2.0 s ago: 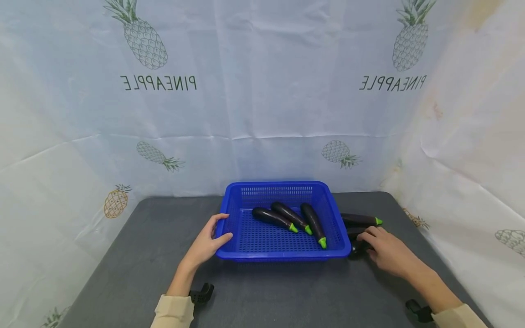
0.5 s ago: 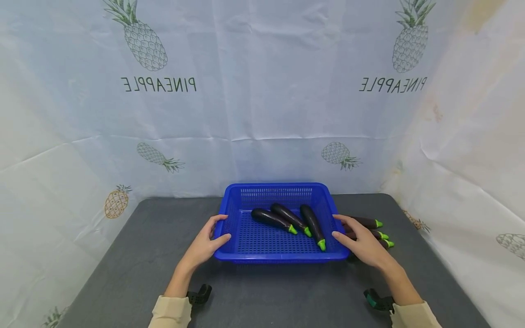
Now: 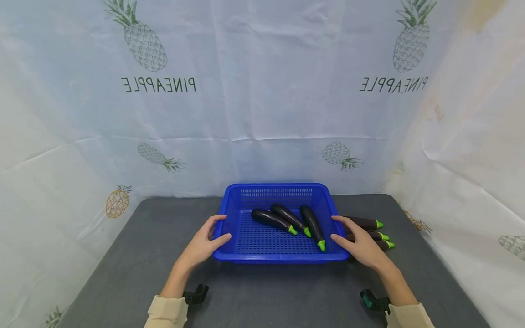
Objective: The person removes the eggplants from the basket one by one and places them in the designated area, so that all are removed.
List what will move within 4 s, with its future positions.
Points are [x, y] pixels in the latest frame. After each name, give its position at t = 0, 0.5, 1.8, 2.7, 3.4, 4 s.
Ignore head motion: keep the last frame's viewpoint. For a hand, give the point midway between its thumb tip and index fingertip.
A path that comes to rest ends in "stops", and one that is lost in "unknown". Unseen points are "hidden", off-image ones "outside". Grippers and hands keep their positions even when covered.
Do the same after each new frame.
left hand: [226, 228] [222, 223] [272, 205] [279, 214] [277, 221] [279, 222]

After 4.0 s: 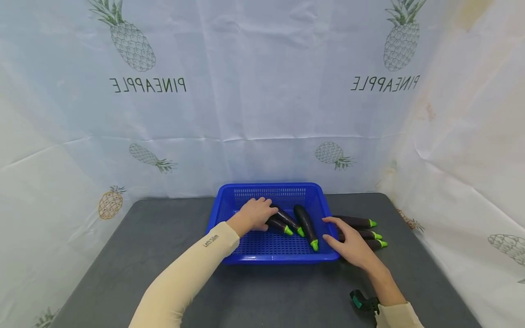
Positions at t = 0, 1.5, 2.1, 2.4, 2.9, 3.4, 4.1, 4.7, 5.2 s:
dark purple eggplant: [272, 221] [237, 213] [209, 204] [195, 203] [183, 212] [186, 222] [191, 226] [187, 230] [187, 230]
left hand: [272, 222] [233, 214] [204, 207] [190, 207] [180, 215] [183, 224] [188, 228] [189, 221] [199, 205]

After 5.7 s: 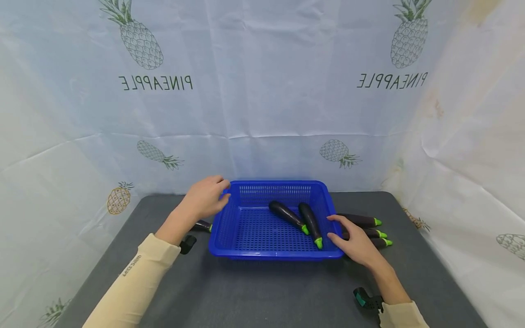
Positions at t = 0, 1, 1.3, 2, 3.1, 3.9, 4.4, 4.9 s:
dark purple eggplant: [288, 214] [288, 214] [288, 214] [288, 214] [289, 220] [279, 220] [270, 213] [263, 216]
left hand: [228, 195] [274, 190] [283, 195] [293, 211] [290, 220] [279, 220] [270, 215] [260, 217]

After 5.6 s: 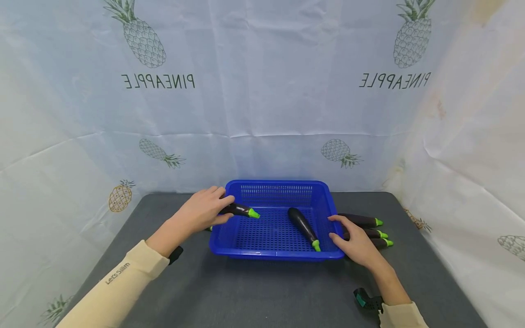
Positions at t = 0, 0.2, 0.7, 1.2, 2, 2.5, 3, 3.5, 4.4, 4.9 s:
dark purple eggplant: [235, 210] [224, 209] [202, 210] [187, 217] [192, 234] [196, 235] [197, 234] [198, 233] [192, 234] [192, 234]
left hand: [229, 213] [219, 212] [196, 213] [181, 220] [190, 237] [194, 237] [196, 236] [195, 234] [201, 208] [232, 202]

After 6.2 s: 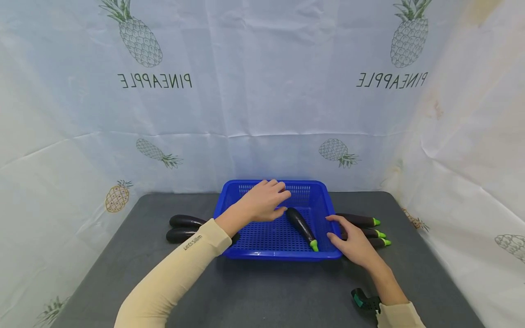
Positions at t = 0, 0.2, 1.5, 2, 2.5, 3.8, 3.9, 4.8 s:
dark purple eggplant: [302, 226] [302, 226] [305, 230] [303, 232] [297, 222] [258, 204] [253, 203] [210, 205]
left hand: [287, 205] [293, 208] [308, 232] [306, 234] [296, 223] [255, 206] [250, 205] [207, 209]

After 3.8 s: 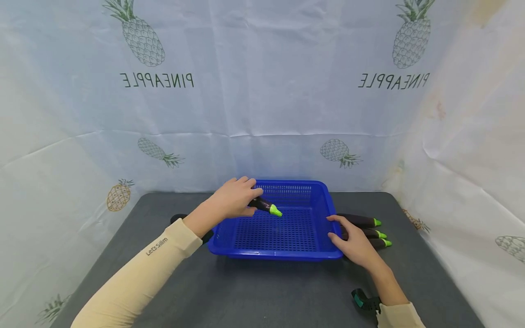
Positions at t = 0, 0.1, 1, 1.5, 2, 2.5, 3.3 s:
dark purple eggplant: [259, 204] [254, 202] [212, 205] [192, 212] [182, 222] [186, 236] [193, 244]
left hand: [256, 205] [251, 204] [209, 208] [189, 215] [179, 228] [185, 241] [192, 247]

